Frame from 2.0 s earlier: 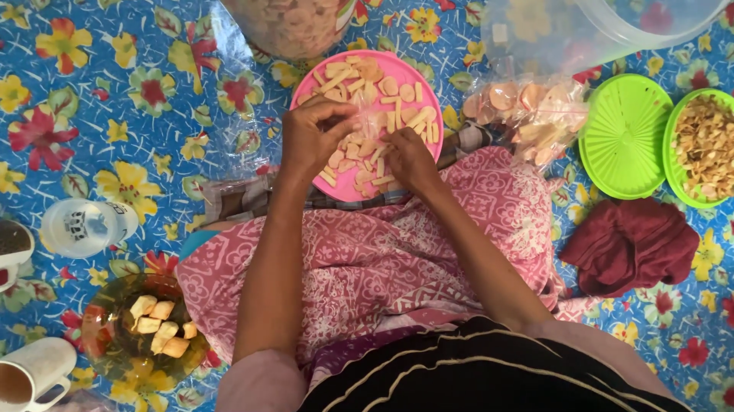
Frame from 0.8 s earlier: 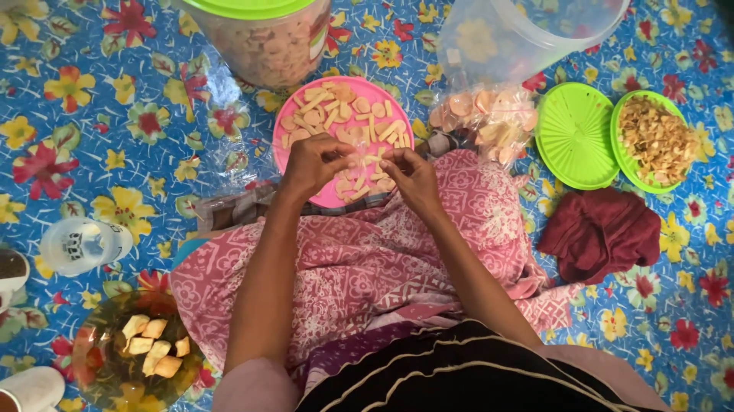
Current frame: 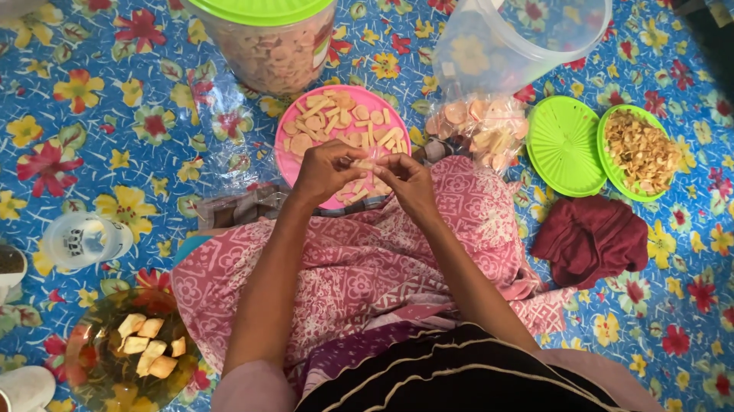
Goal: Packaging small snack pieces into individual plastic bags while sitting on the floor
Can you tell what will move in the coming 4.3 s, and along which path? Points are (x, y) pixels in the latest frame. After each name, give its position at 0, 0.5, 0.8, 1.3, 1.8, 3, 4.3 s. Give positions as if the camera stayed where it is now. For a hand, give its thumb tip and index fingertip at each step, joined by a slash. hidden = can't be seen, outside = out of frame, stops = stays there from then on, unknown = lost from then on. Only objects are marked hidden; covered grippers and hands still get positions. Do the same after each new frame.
small clear zip bag of snack sticks: (365, 172) (352, 146) (342, 131) (343, 139) (361, 157) (366, 174) (336, 130)
left hand: (369, 175)/(367, 153) (345, 142)/(346, 128) (333, 132)/(335, 117) (338, 138)/(341, 126) (350, 155)/(356, 142) (368, 171)/(368, 159) (333, 125)/(334, 117)
right hand: (371, 170)/(377, 158) (379, 148)/(382, 141) (372, 162)/(367, 155) (364, 170)/(364, 163) (375, 157)/(380, 148) (374, 169)/(382, 154) (338, 168)/(341, 160)

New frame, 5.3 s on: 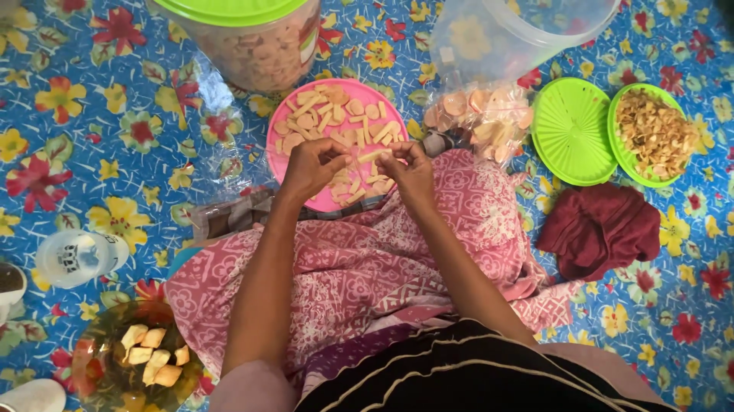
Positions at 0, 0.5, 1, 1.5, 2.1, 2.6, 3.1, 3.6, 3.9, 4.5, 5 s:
small clear zip bag of snack sticks: (356, 168) (362, 173) (355, 176) (356, 172) (352, 163) (350, 178) (405, 165) (502, 129) (498, 137) stops
left hand: (350, 162)/(352, 152) (358, 173)/(357, 160) (359, 167)/(359, 156) (359, 154)/(359, 145) (357, 142)/(355, 136) (354, 151)/(352, 156) (330, 146)/(333, 144) (315, 150)/(320, 146) (280, 133)/(283, 127) (279, 164)/(274, 148) (277, 160)/(275, 151)
right hand: (385, 155)/(394, 145) (381, 164)/(390, 155) (362, 173)/(363, 161) (358, 167)/(361, 158) (355, 154)/(362, 144) (365, 168)/(367, 163) (423, 172)/(424, 162) (536, 135)/(548, 125) (435, 159)/(435, 151) (387, 176)/(386, 168) (388, 176)/(386, 167)

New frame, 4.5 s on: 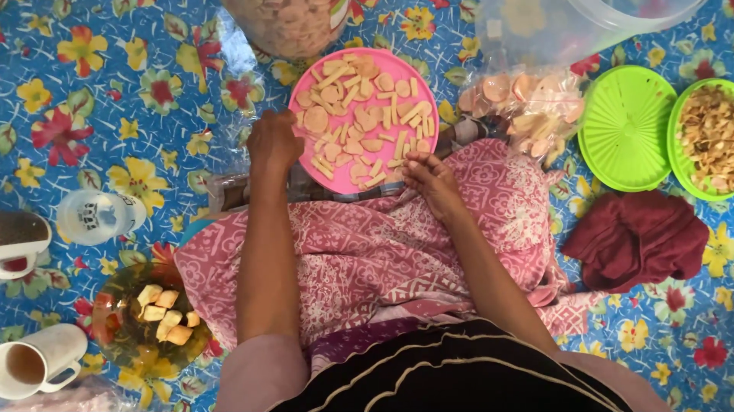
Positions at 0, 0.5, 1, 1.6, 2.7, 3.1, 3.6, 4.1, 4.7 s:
small clear zip bag of snack sticks: hidden hidden (366, 168) (372, 193) (394, 160) (391, 157) (395, 151) (385, 169) (373, 159)
left hand: (298, 140)/(294, 123) (296, 136)/(295, 125) (357, 157)/(359, 155) (373, 183)/(373, 185) (387, 159)/(387, 156) (382, 151)/(376, 151) (384, 160)/(392, 136) (384, 166)/(387, 143) (371, 152)/(366, 135)
right hand: (410, 165)/(410, 155) (411, 165)/(410, 155) (397, 175)/(392, 166) (385, 196)/(384, 186) (387, 165)/(394, 164) (401, 154)/(397, 157) (413, 156)/(405, 150) (423, 174)/(409, 164) (410, 164)/(402, 147)

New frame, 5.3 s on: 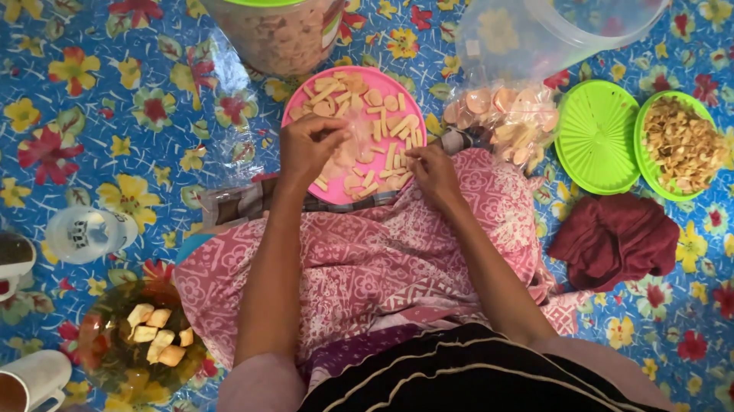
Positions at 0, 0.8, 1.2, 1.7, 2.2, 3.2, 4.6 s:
small clear zip bag of snack sticks: (356, 135) (359, 141) (370, 156) (375, 176) (374, 162) (360, 135) (376, 180)
pale yellow snack stick: (391, 156) (387, 146) (383, 152) (379, 168) hidden hidden hidden
left hand: (348, 135)/(345, 120) (353, 144)/(355, 133) (364, 158)/(367, 145) (377, 173)/(376, 154) (369, 167)/(369, 145) (350, 141)/(356, 126) (369, 184)/(380, 149)
right hand: (411, 163)/(406, 154) (395, 150)/(402, 141) (399, 156)/(407, 149) (393, 166)/(392, 160) (408, 162)/(408, 154) (408, 129)/(402, 113) (405, 177)/(407, 169)

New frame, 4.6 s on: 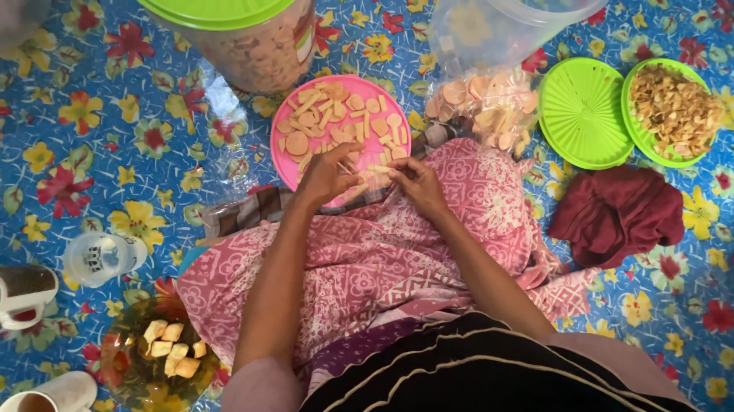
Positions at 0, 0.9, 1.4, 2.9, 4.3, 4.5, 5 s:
small clear zip bag of snack sticks: (362, 177) (367, 179) (349, 159) (370, 178) (373, 175) (372, 174) (363, 170)
left hand: (357, 181)/(363, 147) (364, 175)/(366, 160) (349, 153)/(351, 138) (360, 181)/(363, 167) (369, 175)/(373, 156) (369, 176)/(372, 157) (366, 154)/(370, 152)
right hand: (390, 171)/(391, 163) (386, 166)/(387, 150) (408, 148)/(406, 132) (387, 176)/(389, 169) (384, 162)/(386, 156) (384, 158)/(386, 149) (373, 154)/(375, 139)

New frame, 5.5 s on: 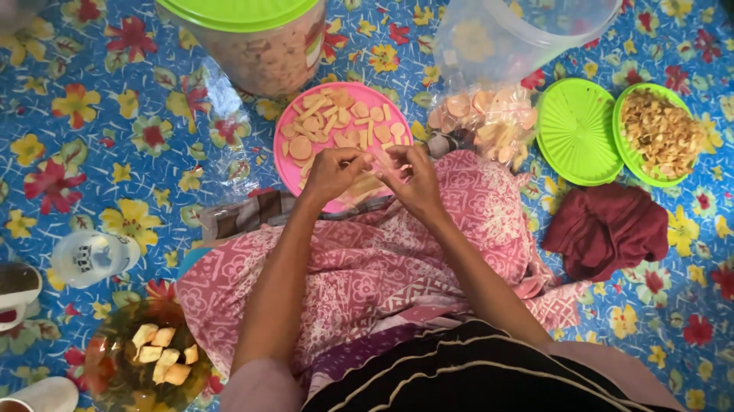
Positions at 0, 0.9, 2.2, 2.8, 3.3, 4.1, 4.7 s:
small clear zip bag of snack sticks: (368, 177) (365, 178) (507, 130) stops
left hand: (369, 158)/(372, 161) (374, 162)/(377, 168) (217, 115)/(211, 98) (240, 178)/(199, 148) (233, 171)/(223, 162) (365, 172)/(357, 167) (358, 180)/(348, 145)
right hand: (377, 172)/(389, 149) (389, 185)/(390, 181) (415, 167)/(413, 160) (406, 169)/(403, 162) (404, 170)/(402, 161) (394, 183)/(389, 176) (407, 176)/(407, 172)

